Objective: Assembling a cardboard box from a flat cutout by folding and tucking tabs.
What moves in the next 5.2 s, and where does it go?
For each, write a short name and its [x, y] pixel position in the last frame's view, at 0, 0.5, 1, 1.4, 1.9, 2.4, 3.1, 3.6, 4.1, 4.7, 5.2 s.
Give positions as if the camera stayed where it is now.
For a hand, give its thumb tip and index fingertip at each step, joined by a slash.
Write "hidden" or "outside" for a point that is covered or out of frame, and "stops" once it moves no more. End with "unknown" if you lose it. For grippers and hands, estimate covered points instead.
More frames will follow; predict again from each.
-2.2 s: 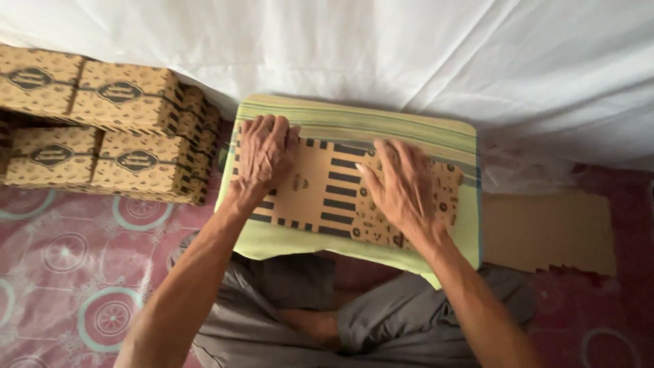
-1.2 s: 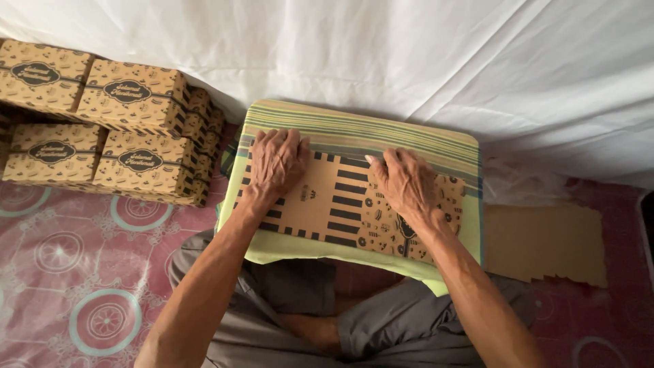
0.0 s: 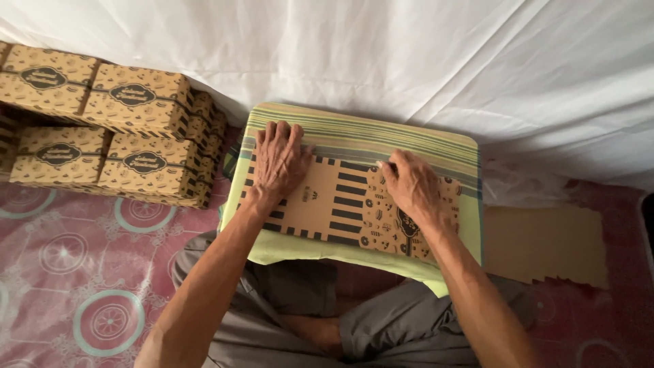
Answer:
left hand: [311, 145]/[298, 140] [308, 146]/[299, 148] [329, 172]/[321, 172] [269, 153]/[264, 157] [316, 170]/[317, 154] [329, 180]/[327, 152] [326, 182]/[322, 152] [329, 183]/[324, 154] [391, 219]/[388, 184] [387, 219]/[379, 178] [388, 220]/[381, 179]
right hand: [383, 164]/[394, 167] [331, 191]/[332, 165] [329, 195]/[336, 166] [327, 196]/[333, 166] [326, 194]/[333, 163] [376, 187]/[374, 166] [428, 182]/[424, 174] [433, 191]/[429, 189] [422, 192]/[423, 192] [400, 183]/[412, 187] [448, 202]/[458, 205]

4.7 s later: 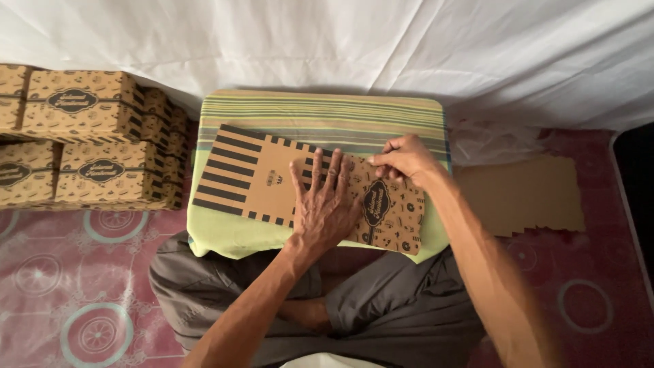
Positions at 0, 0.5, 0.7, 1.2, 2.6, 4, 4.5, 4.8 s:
printed cardboard box cutout: [313, 190] [316, 191] [317, 190] [317, 190] [337, 195] [343, 168] stops
left hand: [360, 199]/[347, 158] [361, 200]/[349, 160] [362, 200]/[350, 159] [360, 199]/[352, 160] [296, 224]/[300, 197] [310, 277]/[316, 245] [301, 267]/[309, 238] [289, 252]/[291, 234]
right hand: [372, 161]/[384, 163] [422, 174]/[432, 175] [435, 176]/[446, 176] [369, 201]/[375, 170] [448, 219]/[423, 210] [356, 275]/[351, 252] [365, 263]/[356, 243] [370, 259]/[362, 242]

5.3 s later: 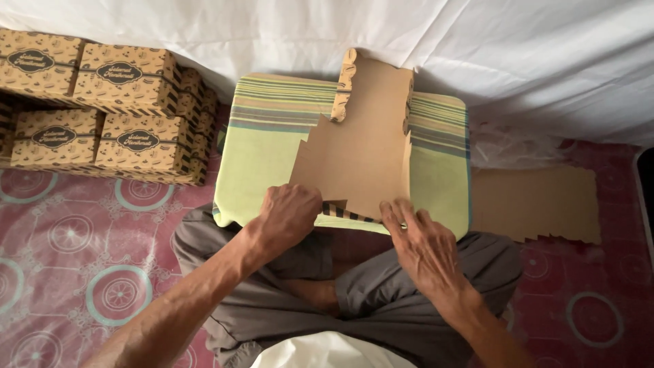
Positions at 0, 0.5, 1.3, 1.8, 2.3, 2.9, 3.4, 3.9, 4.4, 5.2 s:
printed cardboard box cutout: [368, 149] [368, 146] [368, 145] [366, 146] [381, 148] stops
left hand: [304, 208]/[303, 216] [332, 207]/[333, 201] [344, 213]/[335, 187] [331, 200]/[313, 176] [364, 206]/[342, 221] [348, 184]/[341, 203] [336, 218]/[329, 209] [341, 220]/[335, 214] [353, 217]/[344, 210] [356, 215]/[346, 211]
right hand: [394, 223]/[386, 212] [389, 223]/[394, 210] [375, 223]/[391, 200] [399, 201]/[420, 172] [432, 185]/[438, 181] [353, 224]/[363, 211] [357, 216]/[364, 210] [356, 215]/[365, 208] [365, 215]/[369, 206] [367, 213]/[370, 219]

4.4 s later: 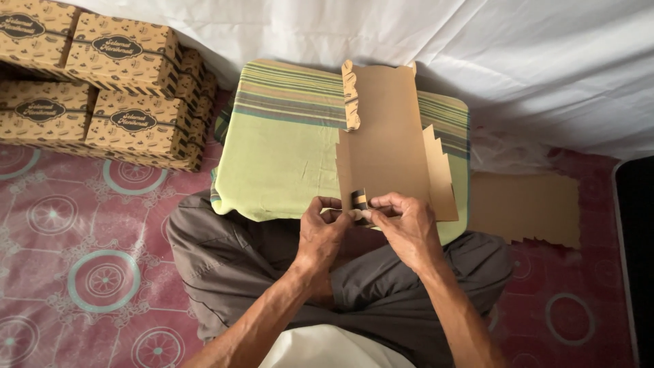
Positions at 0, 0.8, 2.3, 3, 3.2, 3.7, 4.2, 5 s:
left hand: [354, 215]/[343, 208] [356, 213]/[346, 209] [364, 213]/[348, 211] [358, 211]/[354, 198] [358, 214]/[349, 198] [357, 205]/[345, 216] [354, 207]/[343, 216] [349, 136]/[338, 152]
right hand: [366, 214]/[369, 205] [368, 212]/[369, 218] [365, 213]/[364, 208] [354, 214]/[357, 210] [360, 214]/[359, 211] [357, 212]/[360, 214] [355, 208]/[356, 211] [341, 199]/[356, 191]

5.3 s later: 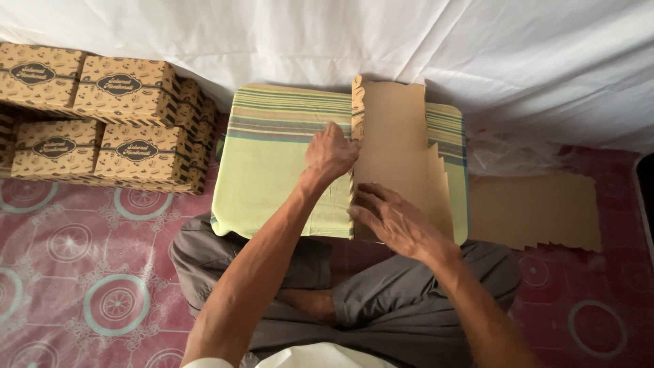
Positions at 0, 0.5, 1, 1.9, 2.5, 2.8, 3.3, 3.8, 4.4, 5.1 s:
printed cardboard box cutout: [393, 162] [404, 153] [401, 156] [403, 163] [400, 160] [400, 157] [396, 156] [383, 160] [378, 166] [389, 160]
left hand: [354, 147]/[338, 144] [369, 155]/[351, 154] [343, 161]/[354, 158] [343, 168]/[356, 161] [339, 169]/[353, 159] [337, 171]/[350, 159] [340, 171]/[351, 159] [327, 169]/[331, 164] [338, 166]/[320, 162] [358, 186]/[349, 173]
right hand: [344, 222]/[348, 206] [343, 217]/[352, 194] [368, 199]/[367, 190] [374, 204]/[381, 198] [394, 198]/[401, 193] [357, 207]/[360, 207] [377, 200]/[387, 188] [353, 205]/[357, 208] [350, 207]/[355, 192] [350, 193]/[351, 198]

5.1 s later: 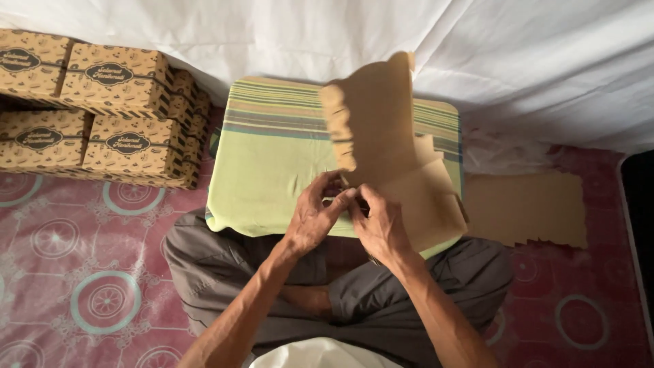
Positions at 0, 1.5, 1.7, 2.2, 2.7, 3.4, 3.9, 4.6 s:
printed cardboard box cutout: [386, 166] [379, 154] [377, 155] [377, 148] [379, 156] [394, 168] [384, 155] [397, 157]
left hand: [355, 190]/[346, 178] [330, 161]/[331, 169] [329, 160]/[331, 169] [329, 160]/[330, 167] [338, 157]/[333, 172] [365, 167]/[349, 162] [354, 154]/[341, 158] [330, 157]/[347, 163]
right hand: [347, 197]/[348, 203] [430, 171]/[432, 153] [434, 172]/[436, 156] [449, 174]/[443, 150] [424, 153]/[421, 154] [418, 166]/[424, 168] [396, 169]/[410, 148] [348, 171]/[349, 173]

